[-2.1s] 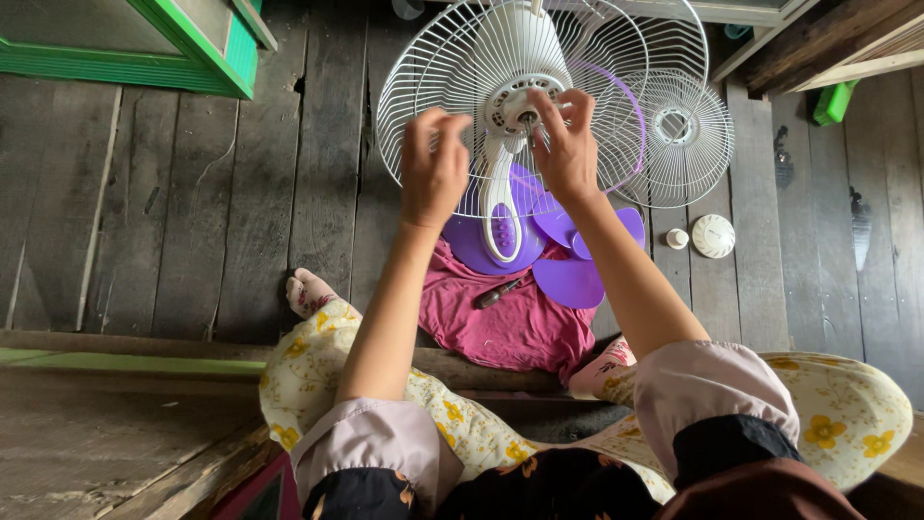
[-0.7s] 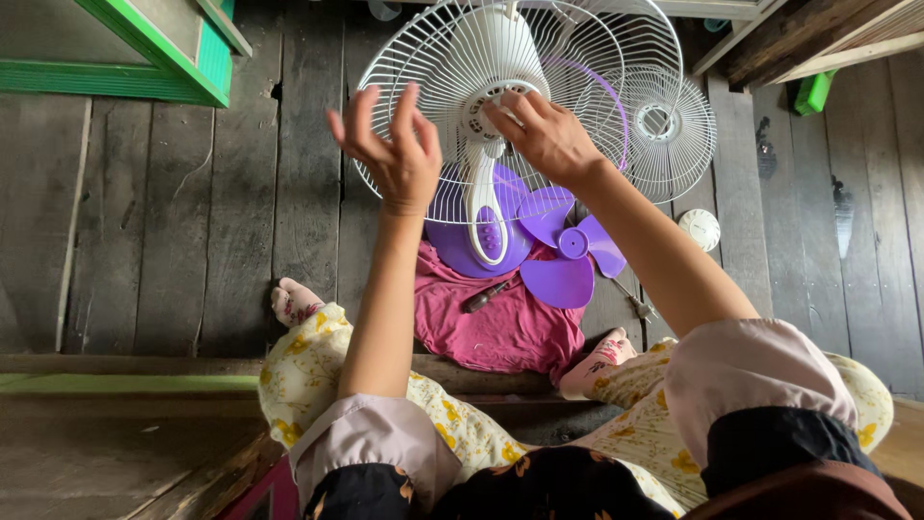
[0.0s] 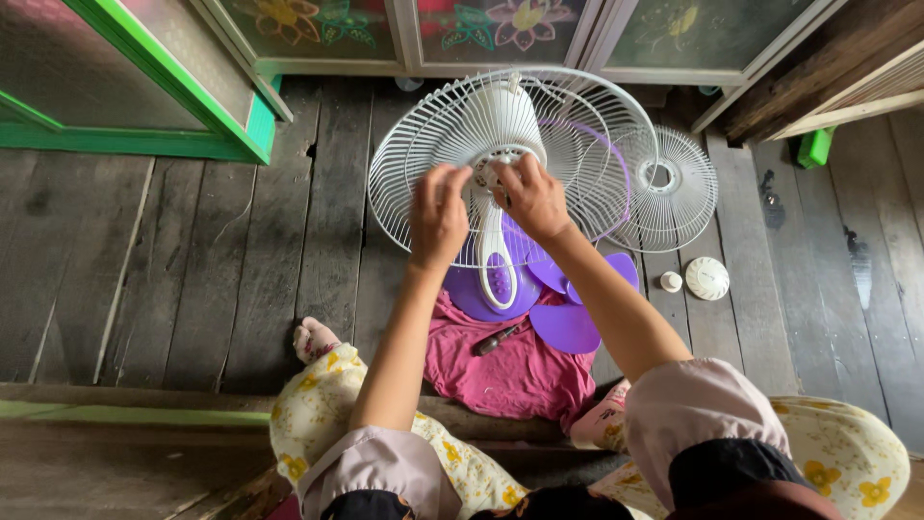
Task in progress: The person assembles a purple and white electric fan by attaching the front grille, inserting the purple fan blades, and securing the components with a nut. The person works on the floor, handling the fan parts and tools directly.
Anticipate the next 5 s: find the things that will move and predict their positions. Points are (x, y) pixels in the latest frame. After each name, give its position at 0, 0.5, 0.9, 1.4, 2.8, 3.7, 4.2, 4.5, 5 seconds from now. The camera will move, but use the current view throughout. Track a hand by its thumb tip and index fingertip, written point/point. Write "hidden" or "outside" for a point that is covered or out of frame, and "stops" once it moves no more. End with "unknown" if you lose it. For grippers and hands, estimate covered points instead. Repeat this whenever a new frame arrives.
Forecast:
left hand: (454, 187)/(463, 167) (481, 201)/(483, 170) (481, 206)/(486, 172) (372, 181)/(350, 163) (386, 220)/(385, 207) (399, 170)/(403, 171) (399, 171)/(403, 172) (399, 174)/(401, 175) (427, 228)/(425, 225)
right hand: (494, 191)/(494, 162) (492, 195)/(496, 171) (492, 196)/(499, 170) (623, 180)/(640, 180) (502, 190)/(493, 159) (497, 180)/(514, 145) (492, 172)/(517, 153) (495, 177)/(519, 155) (555, 223)/(559, 204)

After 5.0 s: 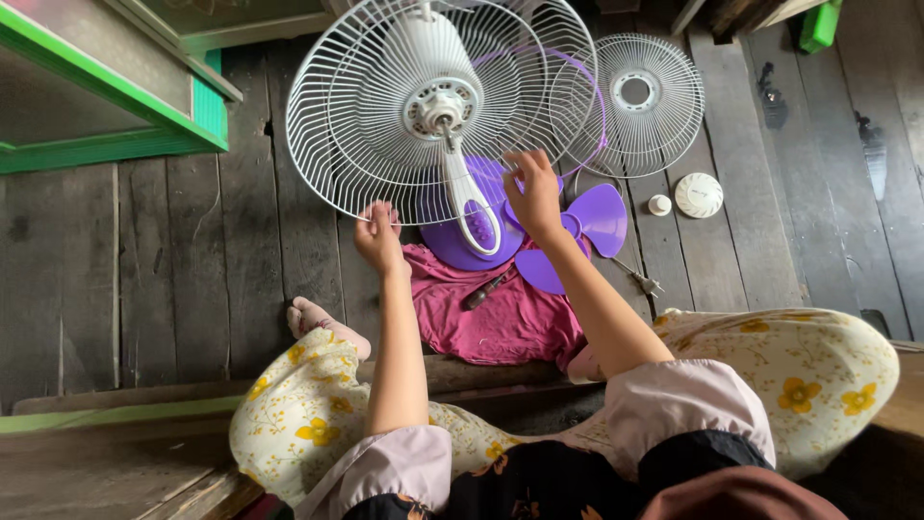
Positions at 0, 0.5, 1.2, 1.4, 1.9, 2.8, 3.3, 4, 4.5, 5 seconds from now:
purple three-blade fan propeller: (570, 230) (570, 230) (574, 225) (575, 226) (593, 236) (642, 181) (524, 222) (512, 308) (487, 248) (517, 232)
left hand: (379, 207)/(378, 203) (497, 249)/(496, 243) (533, 267)/(530, 262) (530, 271)/(525, 262) (544, 268)/(537, 256) (550, 228)/(549, 214) (449, 282)/(451, 267) (409, 305)/(415, 291) (384, 287)/(391, 283) (443, 287)/(445, 269)
right hand: (507, 178)/(506, 156) (572, 250)/(568, 241) (591, 262)/(595, 257) (595, 262)/(593, 260) (613, 273)/(611, 271) (666, 232)/(653, 225) (625, 232)/(622, 216) (573, 223)/(562, 205) (588, 236)/(608, 215) (497, 256)/(557, 203)

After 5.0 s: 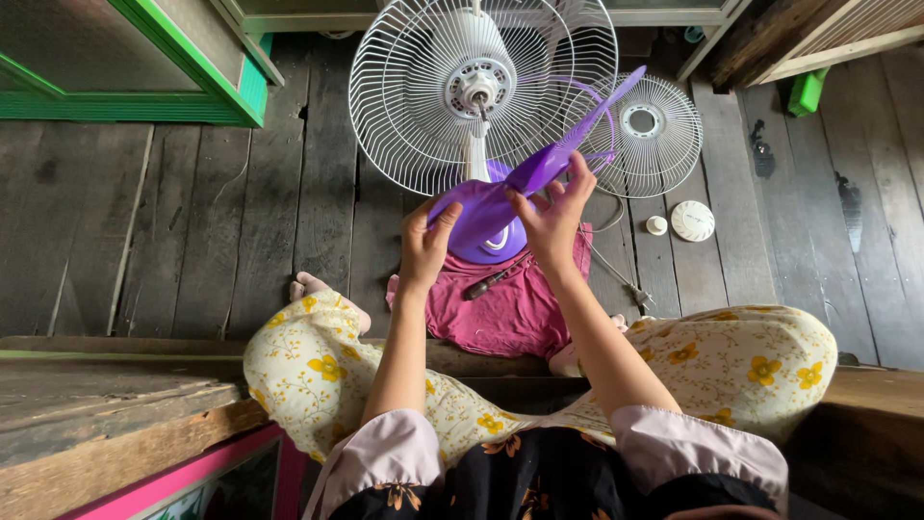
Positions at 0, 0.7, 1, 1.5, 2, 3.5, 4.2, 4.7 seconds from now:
purple and white fan with rear wire grille: (478, 98) (478, 98) (478, 98) (483, 90) (481, 94) (524, 109) (529, 111) (539, 105)
purple three-blade fan propeller: (527, 176) (551, 159) (546, 155) (528, 136) (530, 134) (581, 154) (582, 150) (598, 156)
left hand: (457, 205)/(461, 197) (498, 186)/(507, 159) (442, 135)/(442, 112) (372, 123)/(374, 103) (378, 142)/(381, 120) (449, 179)/(444, 151) (449, 177)/(453, 152) (462, 181)/(465, 145)
right hand: (507, 192)/(565, 151) (515, 190)/(523, 177) (516, 186)/(524, 177) (497, 164)/(520, 149) (509, 155)/(528, 132) (569, 172)/(582, 152) (555, 170)/(586, 143) (570, 184)/(584, 168)

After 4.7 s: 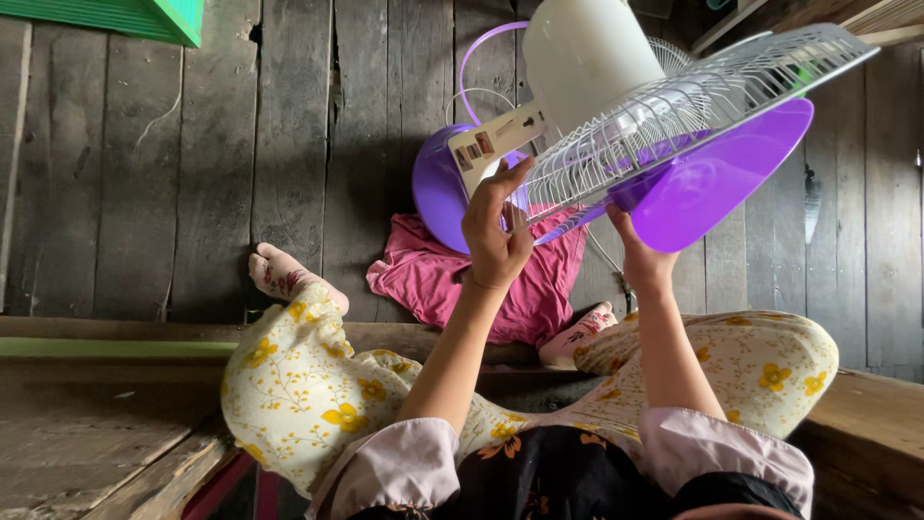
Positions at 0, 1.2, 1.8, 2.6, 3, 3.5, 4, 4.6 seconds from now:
purple and white fan with rear wire grille: (595, 108) (592, 114) (614, 133) (631, 146) (606, 78) (534, 36) (495, 54) (481, 55)
purple three-blade fan propeller: (653, 181) (647, 166) (679, 178) (684, 186) (650, 129) (574, 89) (512, 74) (505, 76)
left hand: (510, 205)/(525, 166) (498, 202)/(514, 175) (568, 263)/(569, 239) (581, 259)/(602, 236) (534, 172)/(537, 144) (422, 98)/(430, 72) (349, 29)/outside (371, 97)/(330, 61)
right hand: (614, 207)/(631, 191) (599, 183)/(690, 151) (638, 207)/(651, 185) (655, 205)/(672, 188) (609, 141)/(687, 110) (549, 115)/(624, 67) (521, 145)/(571, 72) (589, 152)/(611, 112)

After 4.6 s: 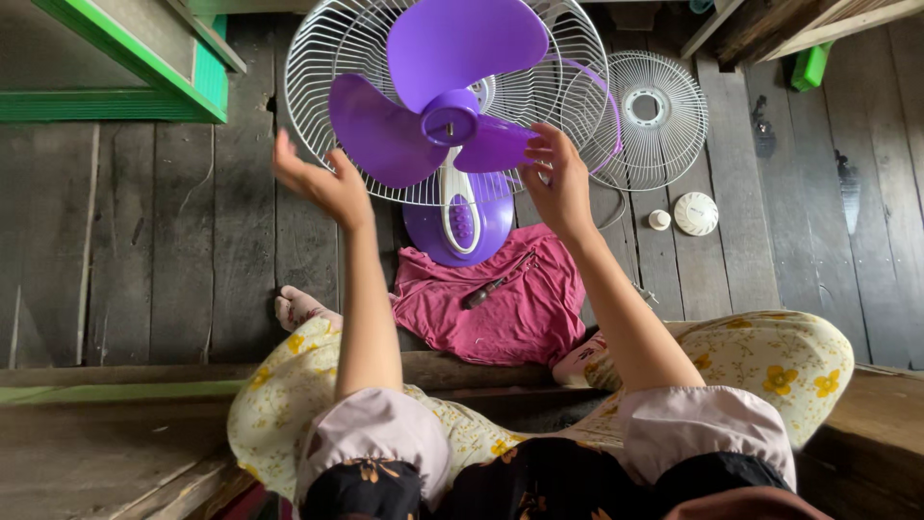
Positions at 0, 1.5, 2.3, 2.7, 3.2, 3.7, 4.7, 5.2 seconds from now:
small white blade cap nut: (658, 220) (658, 220) (658, 220) (659, 215) (656, 227) (628, 196) (490, 176) (502, 138)
left hand: (324, 153)/(284, 132) (448, 158)/(415, 120) (573, 224)/(578, 216) (605, 222)/(611, 215) (599, 231)/(606, 220) (585, 220)/(595, 212) (428, 160)/(425, 136) (432, 116)/(418, 91)
right hand: (525, 165)/(534, 126) (493, 162)/(498, 102) (639, 224)/(644, 218) (656, 226)/(669, 205) (666, 229)/(671, 215) (643, 198)/(644, 187) (498, 190)/(505, 169) (500, 155)/(513, 136)

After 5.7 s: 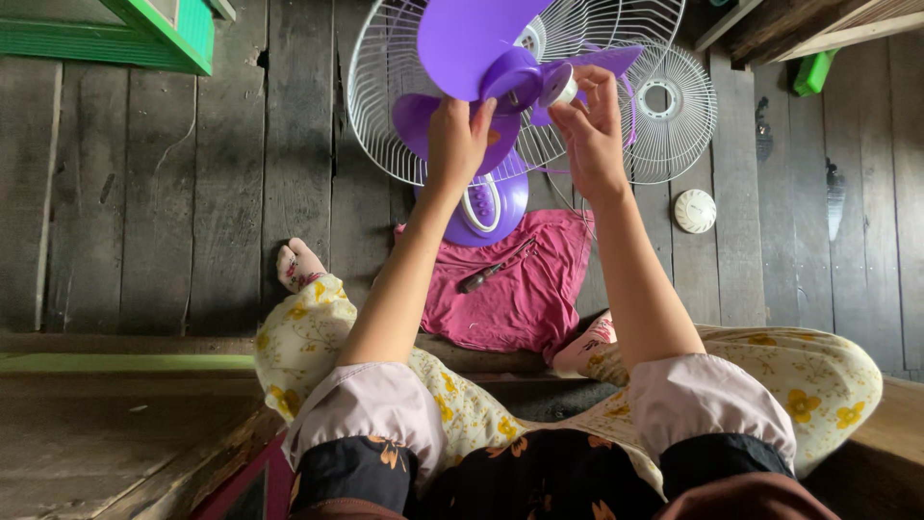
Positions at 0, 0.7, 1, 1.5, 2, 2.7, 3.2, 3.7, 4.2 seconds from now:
small white blade cap nut: (559, 87) (523, 112) (513, 108) (516, 104) (514, 99) (510, 105) stops
right hand: (556, 107)/(574, 78) (515, 128)/(535, 101) (506, 121)/(522, 96) (519, 94)/(537, 101) (508, 95)/(532, 105) (499, 118)/(522, 94) stops

